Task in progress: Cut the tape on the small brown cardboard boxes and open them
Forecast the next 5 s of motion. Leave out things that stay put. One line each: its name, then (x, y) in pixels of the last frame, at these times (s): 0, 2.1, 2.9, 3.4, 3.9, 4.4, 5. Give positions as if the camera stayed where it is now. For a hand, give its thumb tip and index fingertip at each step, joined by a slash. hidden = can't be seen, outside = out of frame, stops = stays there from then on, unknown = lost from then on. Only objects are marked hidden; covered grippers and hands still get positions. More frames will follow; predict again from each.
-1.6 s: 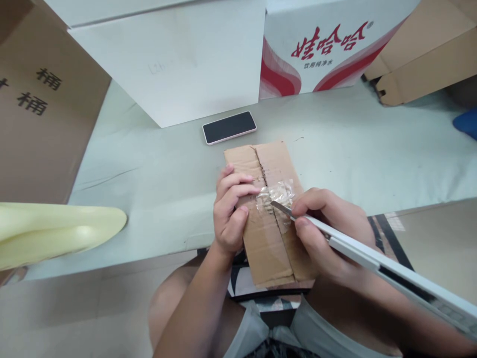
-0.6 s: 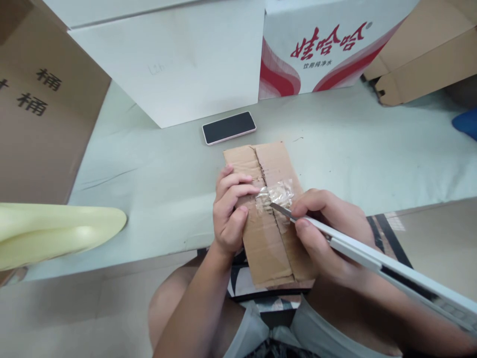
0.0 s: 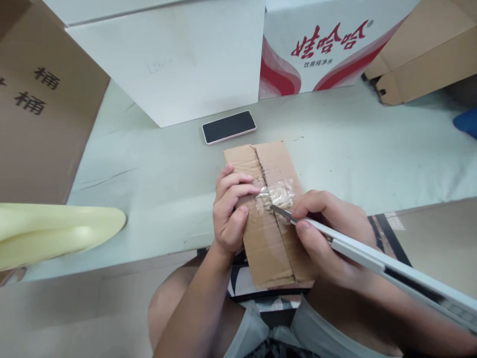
small brown taped cardboard box: (270, 217) (258, 171) (242, 157) stops
white utility knife: (374, 262) (357, 176) (330, 185) (335, 180) (331, 184) (336, 182) (329, 182)
left hand: (245, 205)/(260, 194) (228, 223)/(224, 199) (214, 188)/(193, 191) (212, 185)/(190, 194) (197, 179)/(191, 197) stops
right hand: (297, 220)/(296, 225) (327, 156)/(325, 157) (298, 167)/(302, 167) (300, 162)/(307, 166) (297, 170)/(306, 166) (298, 169)/(310, 164) (292, 172)/(303, 169)

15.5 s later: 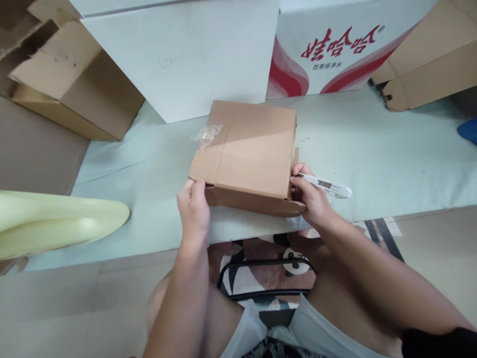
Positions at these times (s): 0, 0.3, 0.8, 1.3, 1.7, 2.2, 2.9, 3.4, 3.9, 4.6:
white utility knife: (324, 184) (325, 185) (324, 184) (324, 185) (323, 185) (324, 185) (324, 185) (325, 185) (341, 189) (331, 203)
left hand: (200, 180)/(203, 193) (200, 180)/(201, 195) (200, 179)/(201, 194) (201, 180)/(200, 195) (201, 180)/(200, 194) (201, 180)/(202, 194) (200, 180)/(200, 194) (201, 181)/(200, 195) (206, 180)/(204, 194) (204, 174)/(193, 169)
right hand: (287, 179)/(295, 177) (288, 179)/(295, 177) (287, 179)/(295, 177) (287, 179)/(294, 177) (287, 179)/(295, 177) (288, 179)/(295, 176) (287, 179)/(294, 177) (286, 180)/(296, 176) (302, 175)/(311, 174) (301, 181)/(313, 176)

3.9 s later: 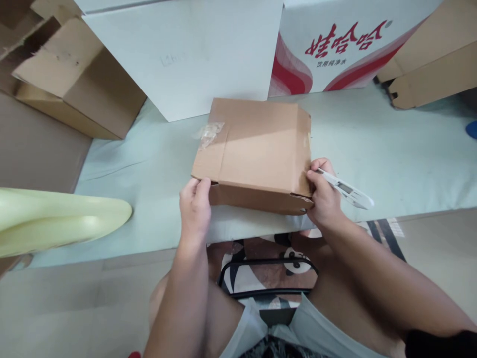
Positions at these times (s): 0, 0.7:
white utility knife: (345, 189) (335, 203)
left hand: (208, 178)/(206, 193) (206, 173)/(195, 168)

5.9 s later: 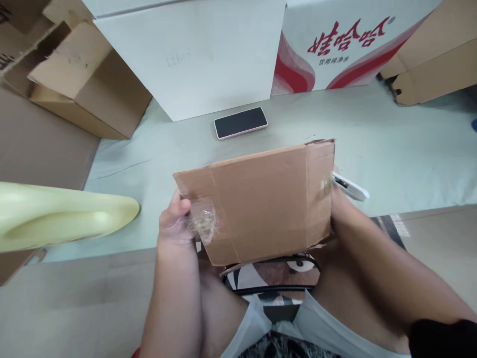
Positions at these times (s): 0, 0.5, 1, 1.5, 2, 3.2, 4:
small brown taped cardboard box: hidden (258, 200) (249, 195) (240, 187) (238, 189) (241, 196) (246, 193)
white utility knife: hidden (344, 184) (342, 182) (340, 180) (334, 181) (324, 182) (326, 181)

